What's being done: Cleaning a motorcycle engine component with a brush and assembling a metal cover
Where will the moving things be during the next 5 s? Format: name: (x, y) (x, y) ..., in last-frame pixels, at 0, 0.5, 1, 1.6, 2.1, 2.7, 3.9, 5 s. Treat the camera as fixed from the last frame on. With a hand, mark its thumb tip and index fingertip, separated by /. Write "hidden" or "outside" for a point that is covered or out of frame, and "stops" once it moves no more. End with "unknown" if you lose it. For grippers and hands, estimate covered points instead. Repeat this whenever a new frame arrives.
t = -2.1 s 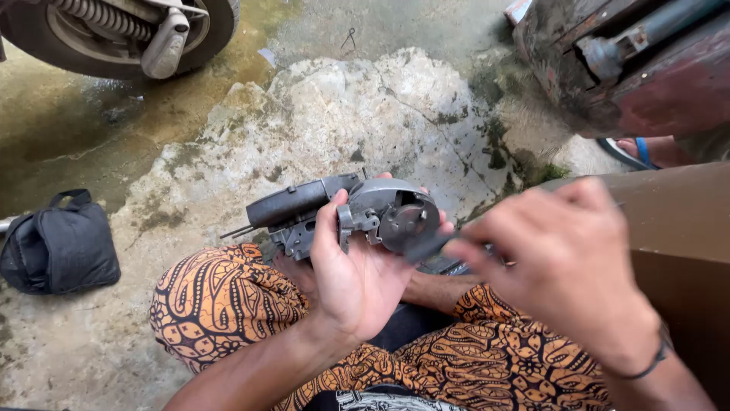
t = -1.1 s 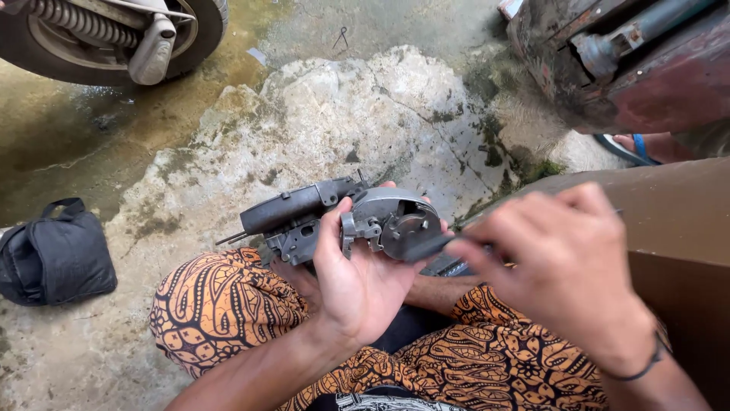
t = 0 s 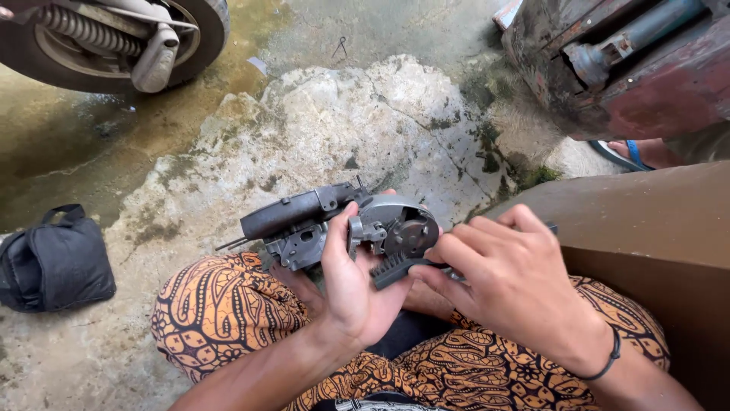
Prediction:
gray domed metal cover assembly: (395, 227) (389, 224) (387, 221) (392, 228) (385, 225) (401, 242) (417, 218) (412, 233)
black cleaning brush: (445, 260) (449, 264) (461, 250) (474, 254) (510, 221) (441, 252) (521, 203) (506, 211)
left hand: (352, 207)/(392, 193) (347, 206)/(391, 197) (341, 204)/(386, 189) (343, 210)/(392, 194) (343, 209)/(383, 188) (370, 247)/(401, 207) (437, 265)/(423, 187) (435, 273)/(426, 214)
right hand: (412, 266)/(453, 264) (414, 267)/(443, 257) (425, 254)/(460, 249) (414, 275)/(459, 252) (459, 229)/(510, 222) (420, 266)/(425, 223) (492, 238)/(485, 182) (465, 227)/(490, 215)

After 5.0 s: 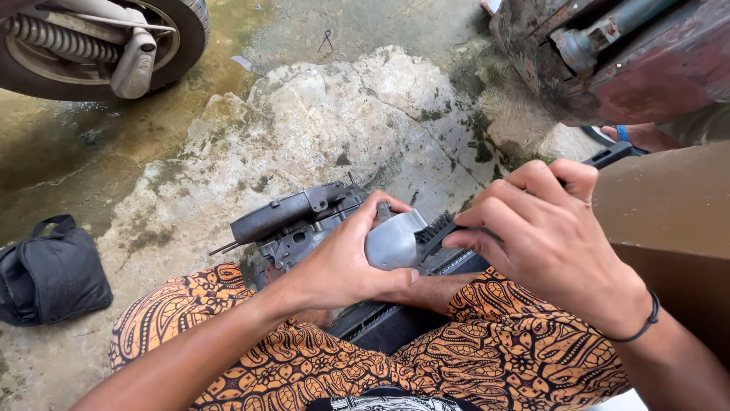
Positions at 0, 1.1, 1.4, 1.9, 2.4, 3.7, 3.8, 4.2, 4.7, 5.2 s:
gray domed metal cover assembly: (394, 240) (392, 224) (399, 236) (394, 224) (392, 225) (406, 245) (417, 262) (409, 255) (403, 250) (402, 254)
black cleaning brush: (485, 217) (535, 208) (527, 210) (468, 243) (515, 232) (557, 206) (601, 181) (587, 186) (543, 215) (529, 220)
left hand: (417, 280)/(408, 219) (417, 256)/(400, 201) (427, 271)/(409, 205) (420, 252)/(385, 182) (424, 251)/(387, 185) (434, 286)/(416, 216) (437, 301)/(434, 235) (430, 293)/(423, 233) (425, 287)/(418, 230) (425, 290)/(418, 235)
right hand: (444, 234)/(470, 221) (480, 217)/(500, 208) (453, 225)/(482, 218) (444, 246)/(466, 251) (440, 226)/(466, 224) (513, 203)/(486, 227) (503, 175)/(522, 190) (482, 204)/(505, 203) (458, 232)/(475, 236) (452, 254)/(464, 244)

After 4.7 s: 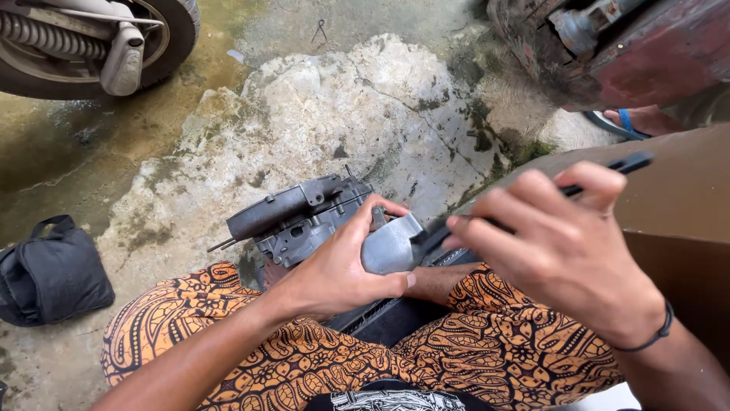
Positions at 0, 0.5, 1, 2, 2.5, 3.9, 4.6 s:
black cleaning brush: (530, 204) (517, 210) (525, 205) (521, 202) (526, 209) (526, 200) (524, 200)
right hand: (444, 224)/(462, 228) (439, 247)/(451, 236) (462, 224)/(461, 230) (442, 242)/(464, 230) (455, 233)/(467, 243) (441, 234)/(469, 227) (442, 226)/(473, 225)

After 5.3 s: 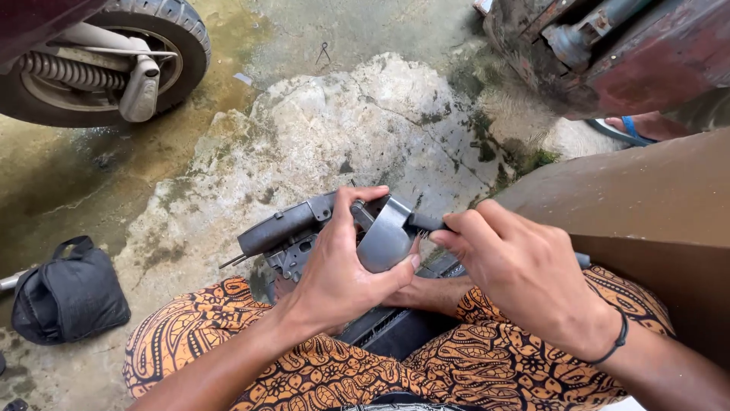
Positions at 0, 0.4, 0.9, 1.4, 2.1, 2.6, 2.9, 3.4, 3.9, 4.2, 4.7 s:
gray domed metal cover assembly: (384, 234) (388, 238) (385, 234) (382, 232) (388, 240) (388, 244) (387, 239) (384, 236) (384, 237) (383, 238) (388, 258)
black cleaning brush: (490, 237) (474, 251) (475, 249) (495, 238) (481, 252) (477, 255) (546, 206) (500, 246) (516, 206) (522, 204) (493, 227)
left hand: (417, 261)/(382, 195) (411, 267)/(381, 194) (409, 264)/(376, 193) (415, 255)/(375, 191) (420, 270)/(384, 199) (414, 273)/(380, 201) (416, 266)/(382, 201) (418, 263)/(376, 196) (411, 269)/(386, 200) (404, 272)/(388, 204) (418, 301)/(405, 236)
right hand: (441, 237)/(456, 228) (434, 246)/(459, 262) (433, 250)/(453, 256) (435, 233)/(458, 231) (437, 251)/(457, 261) (434, 253)/(462, 267) (471, 208)/(495, 197) (438, 248)/(452, 230) (460, 223)/(462, 209) (463, 220)/(460, 220) (438, 261)/(441, 260)

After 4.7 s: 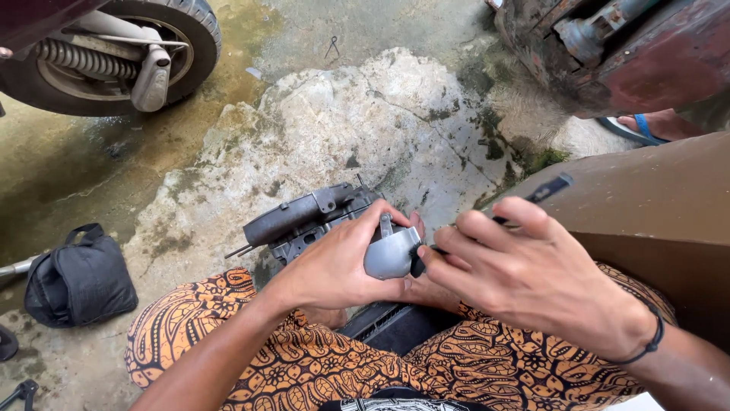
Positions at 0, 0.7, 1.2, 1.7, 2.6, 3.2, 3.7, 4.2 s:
gray domed metal cover assembly: (391, 251) (383, 230) (405, 232) (410, 230) (408, 227) (410, 230) (405, 227) (415, 237)
black cleaning brush: (497, 221) (480, 225) (471, 226) (503, 200) (471, 230) (468, 231) (485, 240) (462, 237)
left hand: (420, 294)/(408, 231) (408, 263)/(383, 194) (431, 255)/(398, 192) (438, 259)/(405, 189) (442, 248)/(410, 182) (443, 254)/(411, 184) (437, 249)/(403, 181) (446, 259)/(416, 189)
right hand: (440, 254)/(444, 254) (450, 227)/(457, 216) (448, 229)/(451, 203) (478, 201)/(480, 180) (452, 241)/(465, 227) (455, 244)/(465, 228) (462, 250)/(477, 240) (448, 248)/(458, 227)

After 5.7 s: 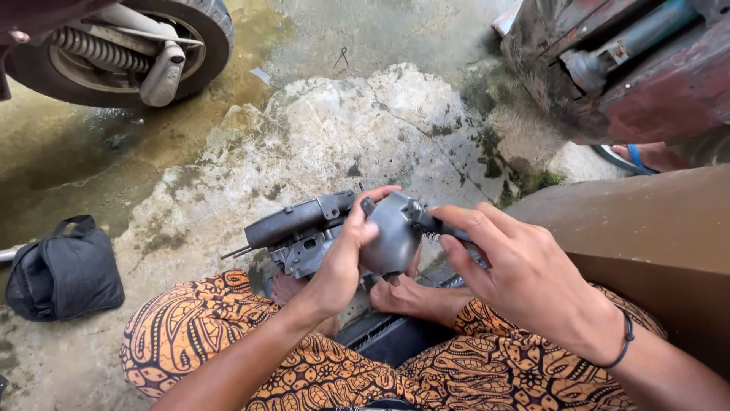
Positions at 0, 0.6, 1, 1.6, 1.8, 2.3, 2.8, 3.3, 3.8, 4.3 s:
gray domed metal cover assembly: (391, 233) (404, 229) (402, 237) (405, 237) (408, 233) (402, 217) (393, 212) (385, 217) (383, 210) (377, 208)
black cleaning brush: (468, 244) (443, 267) (446, 257) (490, 249) (502, 219) (508, 209) (511, 221) (504, 228) (498, 238) (494, 235)
left hand: (377, 227)/(399, 195) (385, 202)/(403, 199) (391, 202)/(407, 211) (392, 208)/(405, 213) (393, 206)/(405, 204) (386, 201)/(389, 194) (382, 195)/(387, 184) (386, 196)/(393, 203) (391, 194)/(367, 182) (387, 192)/(369, 184)
right hand: (447, 243)/(436, 212) (430, 289)/(427, 253) (442, 278)/(444, 259) (439, 256)/(440, 237) (446, 237)/(430, 226) (471, 227)/(433, 219) (450, 236)/(434, 214) (433, 266)/(426, 232) (441, 274)/(411, 252) (433, 269)/(413, 244)

